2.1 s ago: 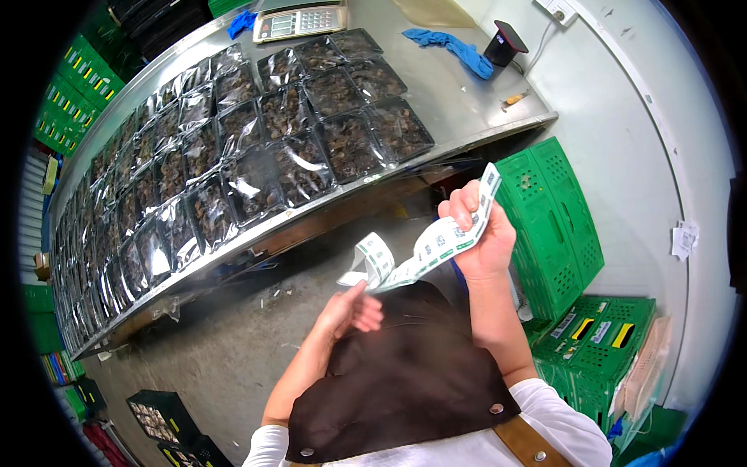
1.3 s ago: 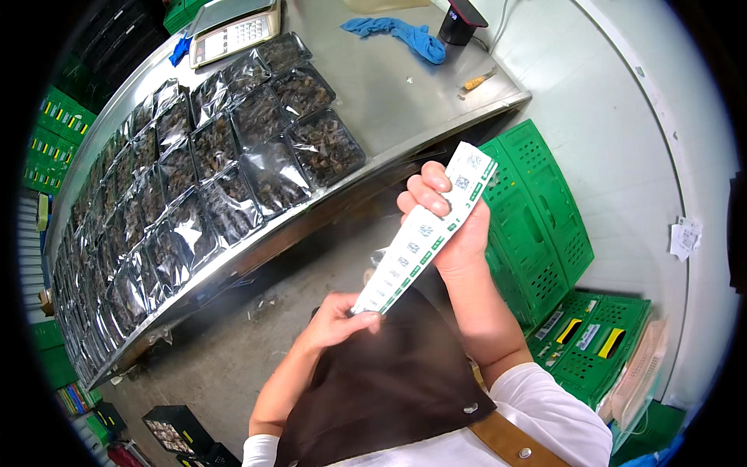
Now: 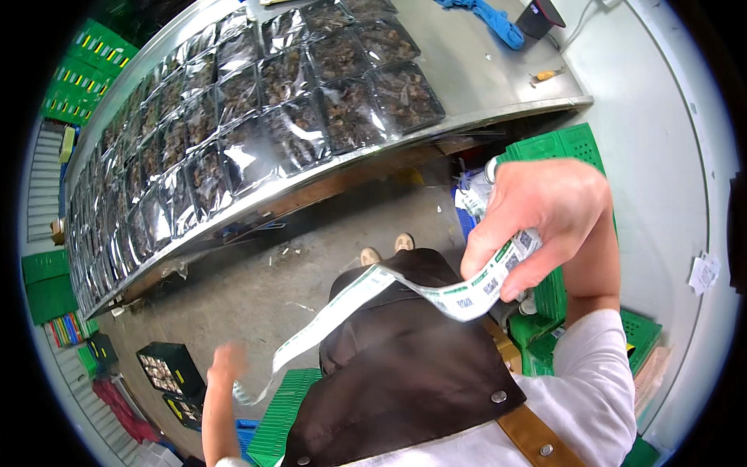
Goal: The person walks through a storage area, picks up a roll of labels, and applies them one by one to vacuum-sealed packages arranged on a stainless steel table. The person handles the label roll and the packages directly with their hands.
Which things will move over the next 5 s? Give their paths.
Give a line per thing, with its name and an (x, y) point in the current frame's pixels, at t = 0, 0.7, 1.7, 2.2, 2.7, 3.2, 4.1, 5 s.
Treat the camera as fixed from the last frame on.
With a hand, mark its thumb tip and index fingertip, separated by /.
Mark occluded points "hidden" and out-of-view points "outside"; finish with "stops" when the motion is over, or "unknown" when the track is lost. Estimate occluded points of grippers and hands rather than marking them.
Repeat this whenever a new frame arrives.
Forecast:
long strip of white and green labels: (376, 278) (402, 251) (186, 250) (357, 251) (436, 232) (373, 217) (410, 180) (433, 133)
left hand: (244, 364)/(242, 350) (310, 219)/(359, 214) (97, 227)/(109, 196) (301, 174)/(323, 165) (436, 266)/(436, 271) (332, 179)/(355, 171) (413, 165)/(426, 168) (434, 122)/(438, 123)
right hand: (513, 304)/(476, 282) (345, 341)/(343, 336) (314, 320)/(312, 306) (281, 381)/(283, 391) (423, 170)/(403, 183) (446, 250)/(441, 238) (436, 165)/(433, 144) (448, 70)/(442, 68)

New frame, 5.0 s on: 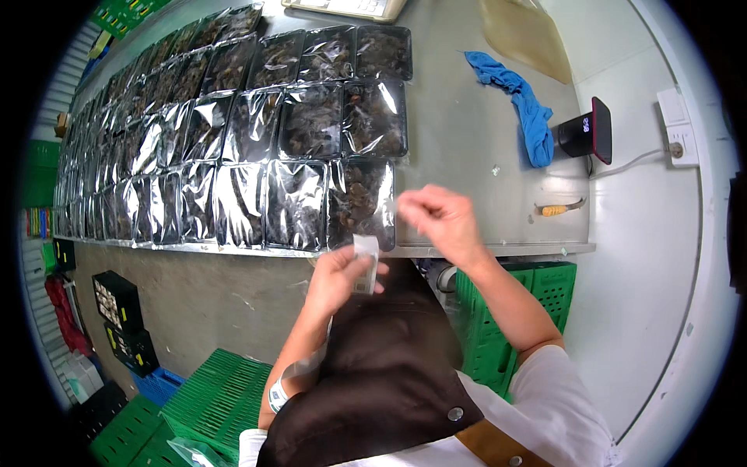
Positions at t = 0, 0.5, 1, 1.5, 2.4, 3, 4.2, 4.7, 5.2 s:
long strip of white and green labels: (364, 269) (331, 222) (330, 248) (357, 297) (344, 281) (323, 275) (307, 247) (305, 252) (302, 254)
small QR sticker: hidden hidden hidden (372, 249) (390, 208) (387, 203) hidden (388, 201) (388, 201)
left hand: (369, 258)/(378, 254) (319, 212)/(337, 201) (298, 222)/(318, 228) (366, 256)/(370, 245) (330, 233)/(335, 221) (310, 230)/(317, 222) (295, 250)/(282, 223) (298, 250)/(294, 238) (292, 256)/(289, 251)
right hand: (407, 213)/(402, 205) (337, 251)/(334, 252) (363, 244)/(360, 238) (391, 244)/(385, 238) (399, 202)/(406, 202) (393, 198)/(401, 194) (318, 245)/(308, 225) (315, 239)/(308, 229) (318, 210)/(319, 198)

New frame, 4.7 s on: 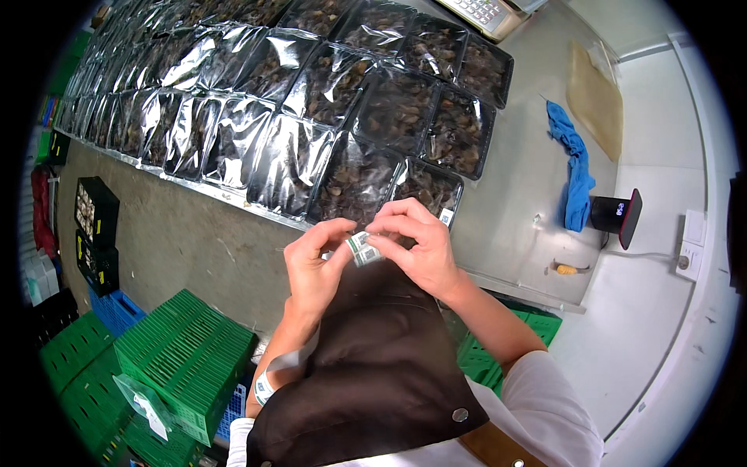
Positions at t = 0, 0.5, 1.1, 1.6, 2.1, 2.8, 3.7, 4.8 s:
long strip of white and green labels: (362, 249) (354, 248) (324, 244) (304, 235) (258, 225) (219, 214) (195, 207) (209, 193)
left hand: (351, 241)/(351, 229) (340, 245)/(340, 240) (318, 237)/(307, 218) (294, 233)/(293, 227) (258, 219)/(251, 205) (215, 210)/(208, 197) (191, 202)/(186, 194) (208, 190)/(202, 187)
right hand: (379, 238)/(375, 226) (374, 202)/(379, 190) (331, 232)/(329, 219) (313, 180)/(310, 162) (254, 192)/(258, 184) (233, 180)/(238, 166) (198, 170)/(205, 161) (231, 87)/(238, 70)

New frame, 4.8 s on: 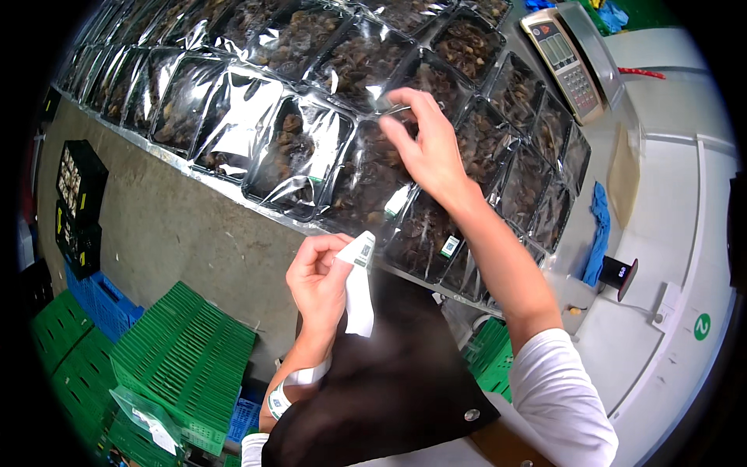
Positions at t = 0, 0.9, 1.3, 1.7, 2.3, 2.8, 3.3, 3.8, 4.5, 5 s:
long strip of white and green labels: (358, 257) (416, 257) (422, 270) (418, 257) (441, 277) (457, 264) (483, 278) (478, 276) (536, 336) (538, 294)
small QR sticker: hidden (396, 85) (376, 73) (388, 71) stops
small QR sticker: hidden hidden hidden hidden hidden hidden hidden hidden (540, 196) (554, 207)
left hand: (353, 251)/(346, 247) (411, 252)/(405, 243) (419, 264)/(410, 258) (414, 247)/(405, 240) (435, 269)/(430, 268) (451, 256)/(441, 234) (476, 273)/(471, 269) (474, 269)/(472, 250) (534, 331)/(535, 326) (533, 288)/(533, 287)
right hand: (390, 114)/(399, 92) (402, 82)/(408, 74) (377, 66)/(390, 47) (430, 250)/(417, 237) (452, 113)/(458, 106) (472, 231)/(458, 217) (495, 170)/(500, 159) (497, 256)/(486, 235) (526, 198)/(532, 188) (538, 207)/(543, 199)

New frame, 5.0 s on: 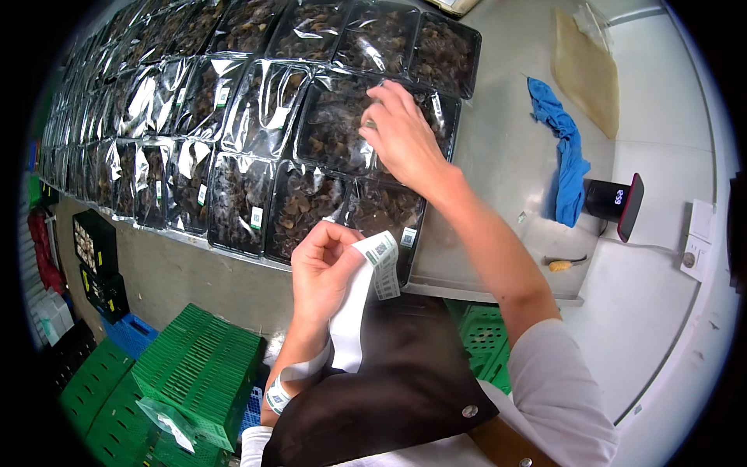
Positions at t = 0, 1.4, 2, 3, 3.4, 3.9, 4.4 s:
long strip of white and green labels: (373, 255) (394, 245) (385, 241) (357, 236) (345, 228) (344, 236) (325, 228)
left hand: (361, 247)/(354, 245) (382, 232)/(376, 221) (371, 229)/(367, 226) (343, 217)/(337, 212) (328, 216)/(324, 212) (327, 219)/(321, 216) (314, 217)/(307, 212)
right hand: (368, 133)/(373, 121) (435, 171)/(442, 140) (476, 78)/(478, 71) (391, 101)/(391, 88) (407, 44)/(400, 22) (403, 45)/(402, 32) (330, 205)/(324, 187)

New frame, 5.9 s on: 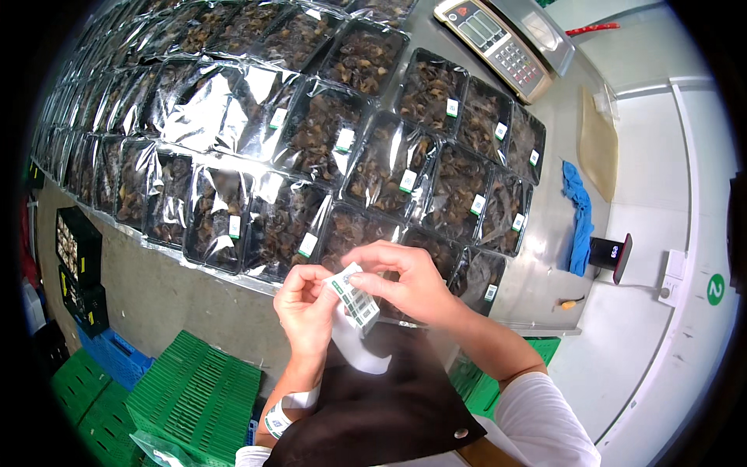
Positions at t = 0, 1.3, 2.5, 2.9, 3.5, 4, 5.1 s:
long strip of white and green labels: (351, 293) (269, 276) (155, 288) (140, 279) (128, 267) (126, 229) (167, 187)
small QR sticker: hidden hidden (174, 211) (145, 216) hidden hidden hidden
left hand: (338, 278)/(330, 278) (267, 255)/(258, 253) (153, 280)/(151, 277) (143, 274)/(138, 265) (126, 265)/(123, 264) (130, 221)/(126, 211) (165, 181)/(163, 172)
right hand: (360, 277)/(353, 258) (281, 253)/(279, 229) (193, 212)/(186, 193) (142, 277)/(140, 260) (149, 189)/(147, 175) (131, 220)/(131, 208) (220, 117)/(224, 89)

